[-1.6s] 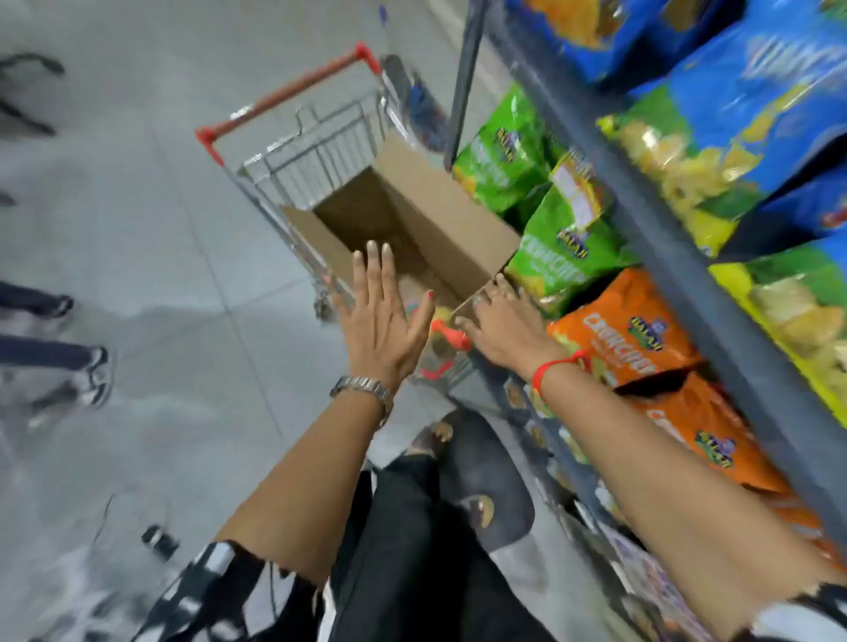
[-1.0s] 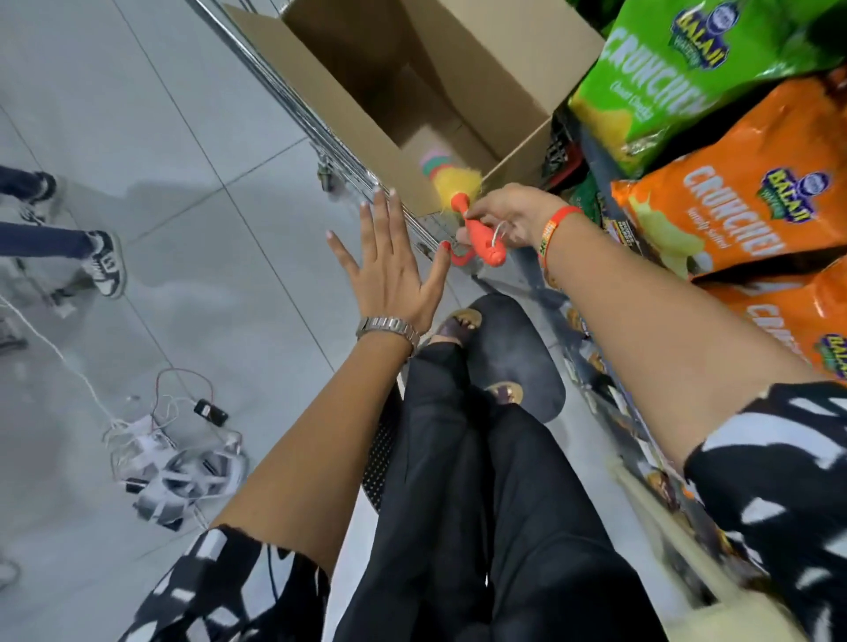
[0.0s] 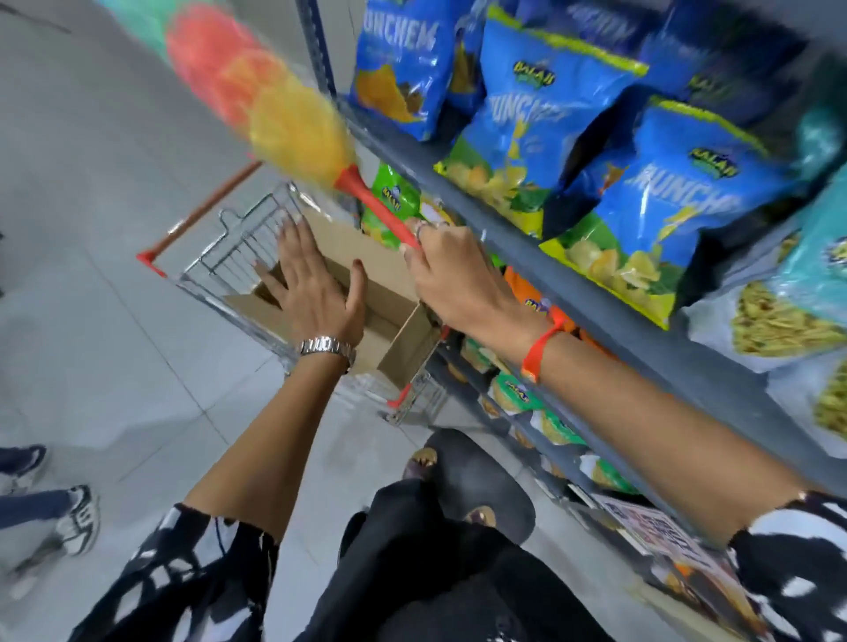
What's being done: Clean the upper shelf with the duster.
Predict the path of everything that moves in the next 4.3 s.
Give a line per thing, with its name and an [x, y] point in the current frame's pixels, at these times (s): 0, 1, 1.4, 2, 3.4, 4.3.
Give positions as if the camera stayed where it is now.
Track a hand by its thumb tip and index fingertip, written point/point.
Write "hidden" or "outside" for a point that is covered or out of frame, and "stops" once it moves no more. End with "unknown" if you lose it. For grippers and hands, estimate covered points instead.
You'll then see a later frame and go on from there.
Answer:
rainbow duster with red handle: [296, 132] hidden hidden outside outside outside
left hand: [357, 260]/[300, 218] outside outside outside outside outside
right hand: [412, 243]/[415, 247] outside outside outside outside outside

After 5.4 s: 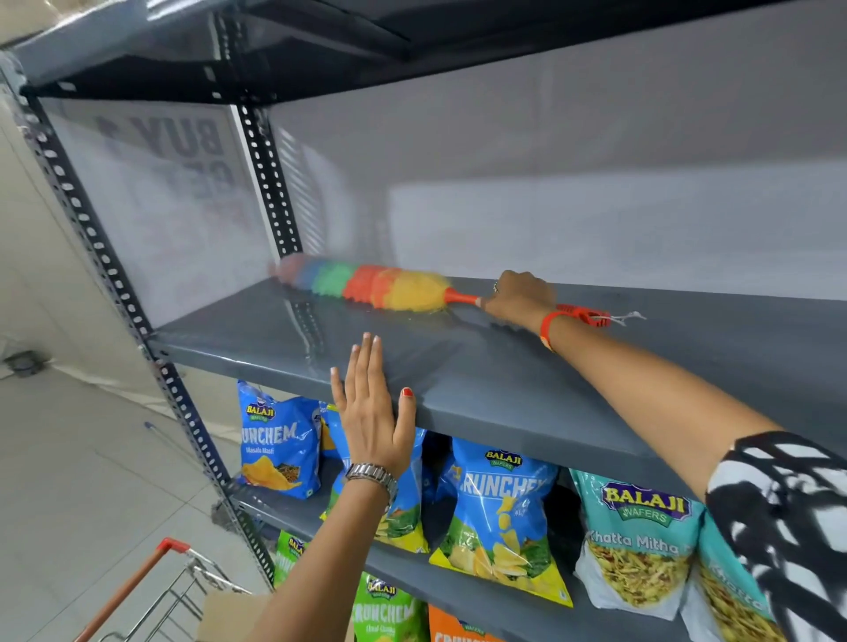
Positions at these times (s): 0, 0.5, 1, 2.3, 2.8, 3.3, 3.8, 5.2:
rainbow duster with red handle: [416, 291] [454, 311] [588, 348] [496, 328] [480, 286] [345, 324] [394, 289] [838, 360]
left hand: [403, 385]/[375, 337] [420, 387]/[386, 335] [546, 409]/[510, 347] [490, 392]/[455, 339] [485, 394]/[457, 344] [389, 381]/[366, 336] [388, 381]/[367, 339] [658, 434]/[621, 369]
right hand: [478, 298]/[497, 302] [542, 319]/[580, 334] [713, 362]/[766, 372] [584, 327]/[619, 334] [532, 294]/[573, 296] [414, 323]/[452, 332] [445, 299]/[476, 296] outside

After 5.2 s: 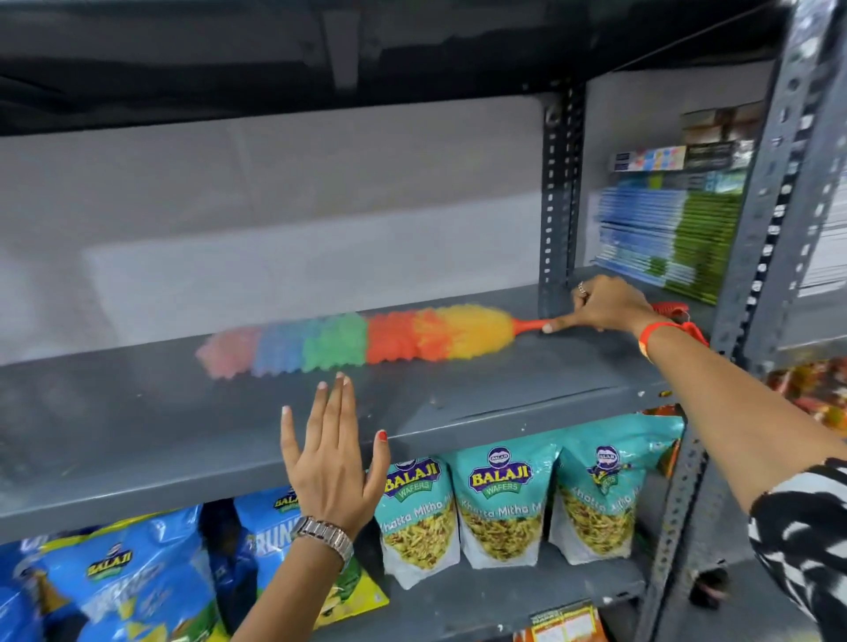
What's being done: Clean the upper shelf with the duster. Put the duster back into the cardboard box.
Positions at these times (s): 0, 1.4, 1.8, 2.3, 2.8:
rainbow duster with red handle: [474, 331] outside outside outside outside
left hand: [375, 421]/[343, 379] outside/[60, 602] outside outside outside
right hand: [540, 329]/[589, 323] [86, 513]/[166, 459] outside outside outside

